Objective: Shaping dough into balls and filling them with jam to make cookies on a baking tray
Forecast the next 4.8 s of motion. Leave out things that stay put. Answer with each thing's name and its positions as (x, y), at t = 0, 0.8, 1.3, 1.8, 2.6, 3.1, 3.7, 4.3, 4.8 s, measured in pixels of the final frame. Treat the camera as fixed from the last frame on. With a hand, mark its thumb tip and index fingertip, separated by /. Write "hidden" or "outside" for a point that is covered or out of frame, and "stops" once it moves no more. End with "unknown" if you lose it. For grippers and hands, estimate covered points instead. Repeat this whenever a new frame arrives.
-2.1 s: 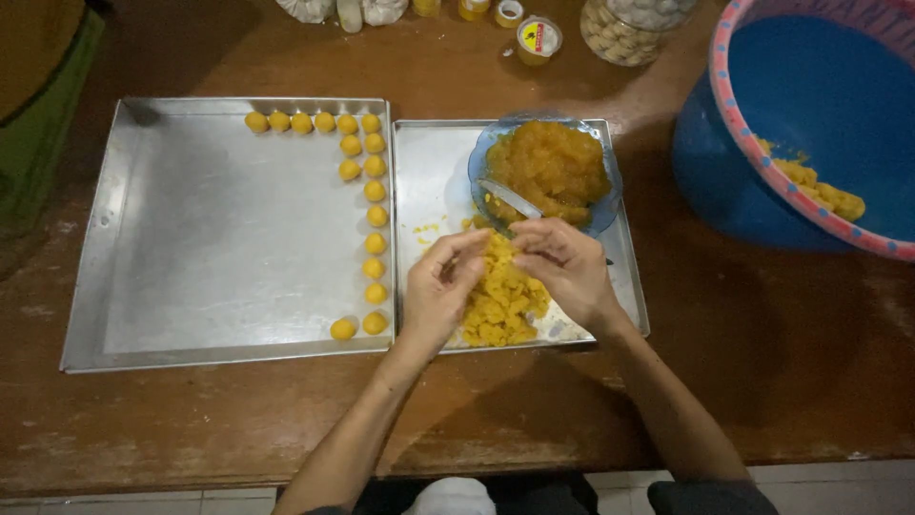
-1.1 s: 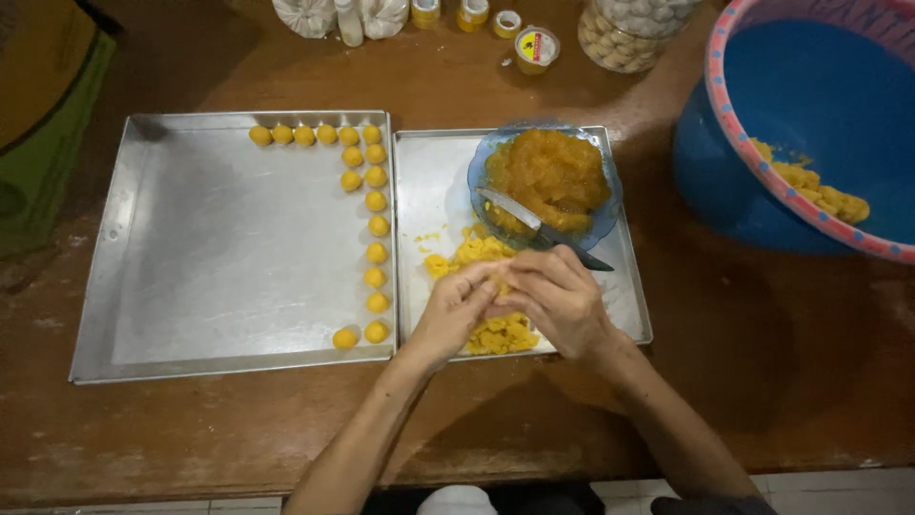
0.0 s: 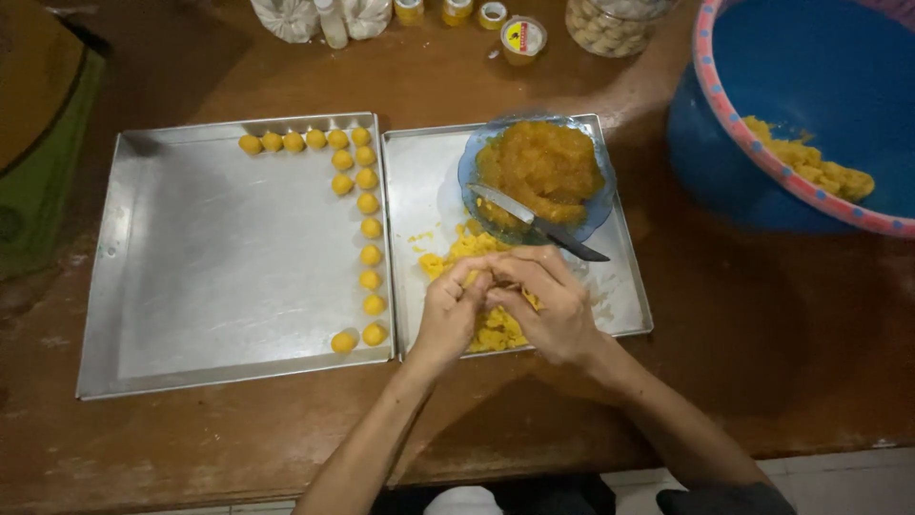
yellow dough ball: (473, 279) (499, 270) (498, 271) (498, 277) (504, 282) (501, 271) (485, 273) (476, 259) (476, 260)
black-handled knife: (538, 222) (538, 222) (538, 222) (538, 222) (538, 222) (538, 222) (533, 213) (581, 230) (570, 230)
left hand: (485, 272)/(499, 249) (490, 280)/(500, 246) (492, 276)/(502, 239) (492, 282)/(498, 246) (502, 292)/(498, 238) (494, 278)/(500, 244) (473, 267)/(483, 253) (466, 275)/(472, 241) (466, 278)/(472, 243)
right hand: (489, 289)/(490, 264) (501, 277)/(505, 254) (504, 273)/(498, 257) (504, 273)/(496, 257) (510, 272)/(496, 264) (510, 273)/(504, 260) (545, 226)/(531, 212) (606, 237)/(598, 240) (594, 226)/(597, 245)

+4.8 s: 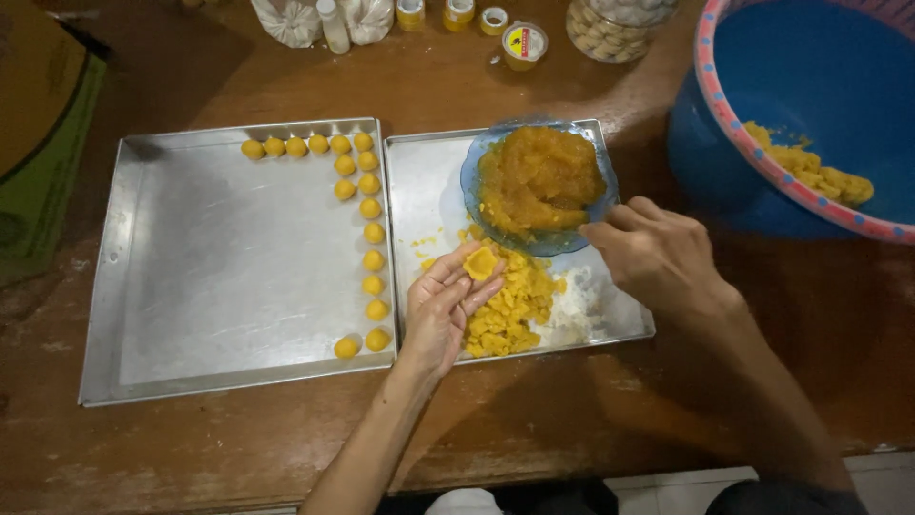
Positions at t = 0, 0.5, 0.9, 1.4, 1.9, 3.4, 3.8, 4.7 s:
yellow dough ball: (480, 263) (482, 263) (484, 263) (483, 263) (482, 259) (499, 279) (502, 284) (505, 296)
black-handled knife: (575, 233) (575, 232) (575, 237) (575, 245) (559, 253) (556, 225) stops
left hand: (470, 281)/(476, 246) (471, 282)/(477, 248) (474, 281)/(476, 248) (475, 279)/(475, 247) (474, 273)/(475, 245) (493, 284)/(493, 256) (499, 286)/(507, 250) (508, 299)/(517, 272)
right hand: (598, 229)/(601, 247) (593, 222)/(604, 244) (596, 227)/(611, 251) (593, 235)/(598, 251) (575, 252)/(563, 247) (502, 290)/(496, 265) (513, 284)/(501, 272) (514, 310)/(508, 271)

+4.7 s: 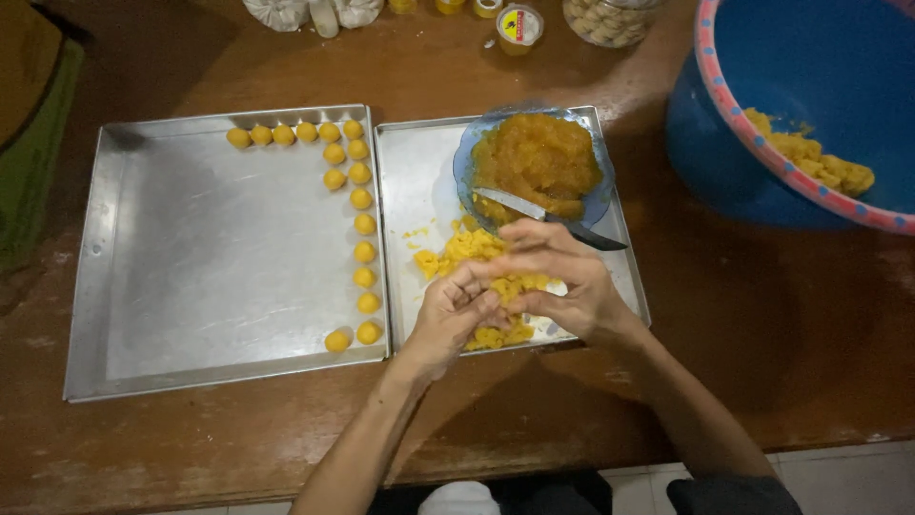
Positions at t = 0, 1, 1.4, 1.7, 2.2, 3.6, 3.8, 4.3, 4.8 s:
yellow dough ball: (496, 290) (502, 293) (503, 294) (500, 289) (504, 287) (504, 285) (469, 286) (466, 294) (464, 303)
left hand: (500, 293)/(509, 265) (505, 293)/(515, 265) (498, 288)/(511, 273) (494, 282)/(511, 266) (500, 287)/(514, 270) (480, 284)/(503, 272) (413, 241)/(468, 206) (416, 231)/(484, 205) (394, 230)/(466, 198)
right hand: (505, 306)/(500, 265) (506, 310)/(502, 281) (498, 311)/(488, 273) (497, 306)/(493, 270) (498, 304)/(497, 267) (494, 309)/(481, 259) (469, 366)/(452, 296) (456, 413)/(422, 328) (459, 399)/(429, 318)

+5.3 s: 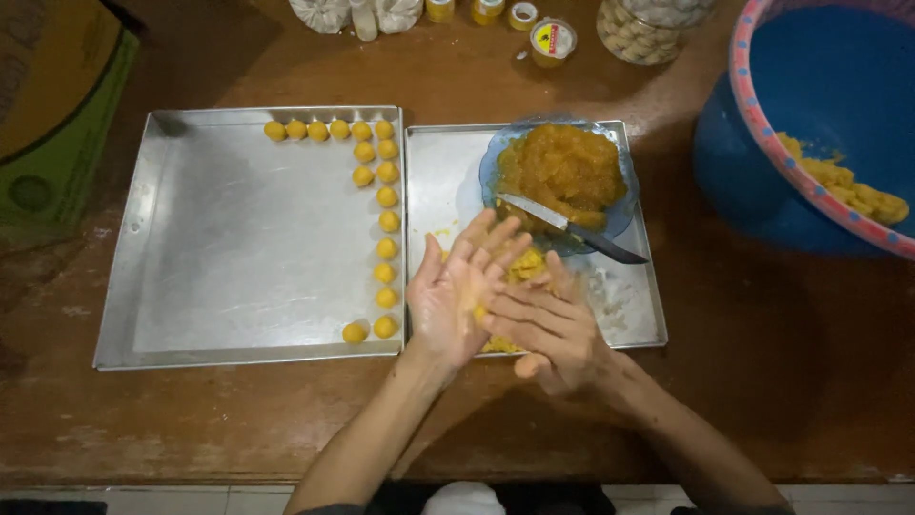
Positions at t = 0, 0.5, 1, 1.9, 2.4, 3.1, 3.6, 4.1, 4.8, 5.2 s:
yellow dough ball: (482, 313) (516, 296) (525, 297) (493, 276) (498, 280) (500, 287) (501, 288) (504, 287) (523, 293) (513, 292)
left hand: (426, 236)/(493, 211) (504, 278)/(518, 273) (517, 293)/(530, 273) (482, 265)/(500, 247) (489, 275)/(504, 258) (489, 279)/(506, 265) (491, 285)/(502, 265) (488, 284)/(506, 266) (517, 289)/(533, 269) (500, 282)/(519, 270)
right hand: (516, 378)/(481, 314) (503, 319)/(509, 273) (509, 315)/(516, 274) (525, 288)/(526, 279) (531, 290)/(542, 293) (531, 290)/(538, 299) (538, 284)/(534, 289) (540, 277)/(527, 276) (544, 290)/(546, 279) (549, 281)/(544, 272)

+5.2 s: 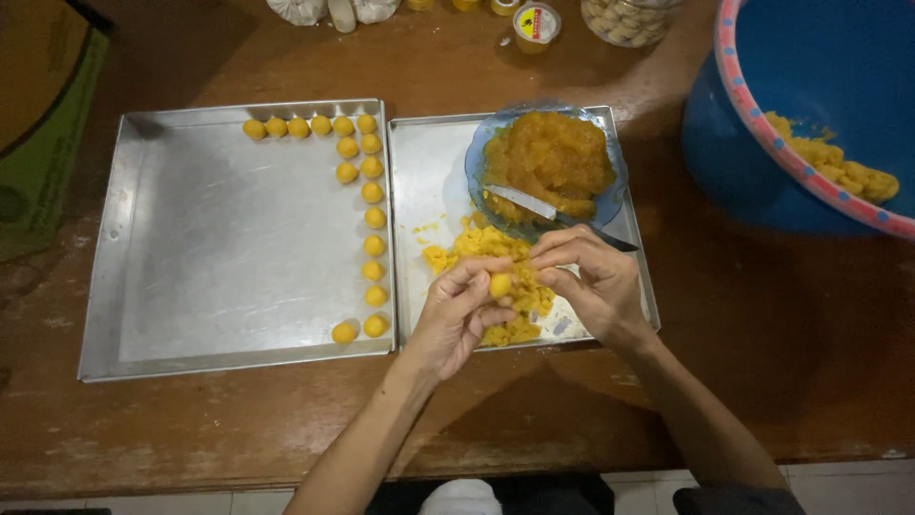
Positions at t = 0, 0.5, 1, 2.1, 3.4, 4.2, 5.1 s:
yellow dough ball: (500, 285) (508, 276) (507, 284) hidden (454, 301) (460, 296) (498, 296)
left hand: (487, 275)/(506, 262) (492, 279)/(511, 259) (499, 288)/(510, 262) (396, 225)/(469, 191) (404, 230)/(480, 206) (415, 235)/(481, 217) (479, 273)/(523, 279)
right hand: (536, 273)/(530, 264) (534, 273)/(529, 265) (536, 274)/(531, 268) (472, 394)/(437, 311) (468, 378)/(438, 309) (478, 328)/(451, 281) (479, 320)/(486, 279)

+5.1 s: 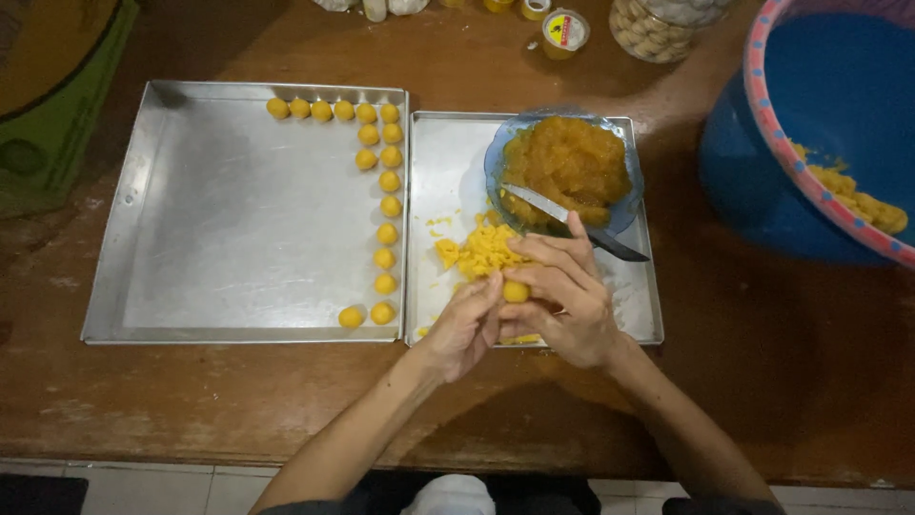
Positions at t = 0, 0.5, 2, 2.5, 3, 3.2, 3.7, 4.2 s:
yellow dough ball: (515, 290) (476, 302) (380, 183) (354, 179) (363, 183) stops
left hand: (497, 266)/(540, 277) (430, 231)/(498, 214) (485, 273)/(516, 266) (486, 278)/(510, 268) (488, 276)/(513, 267) (488, 275)/(512, 267) (479, 268)/(504, 258) (468, 242)/(481, 221)
right hand: (496, 311)/(506, 271) (483, 370)/(469, 309) (384, 201)/(378, 174) (359, 194)/(350, 172) (378, 183)/(358, 174) (384, 183)/(357, 177) (447, 193)/(430, 190) (517, 306)/(522, 294)

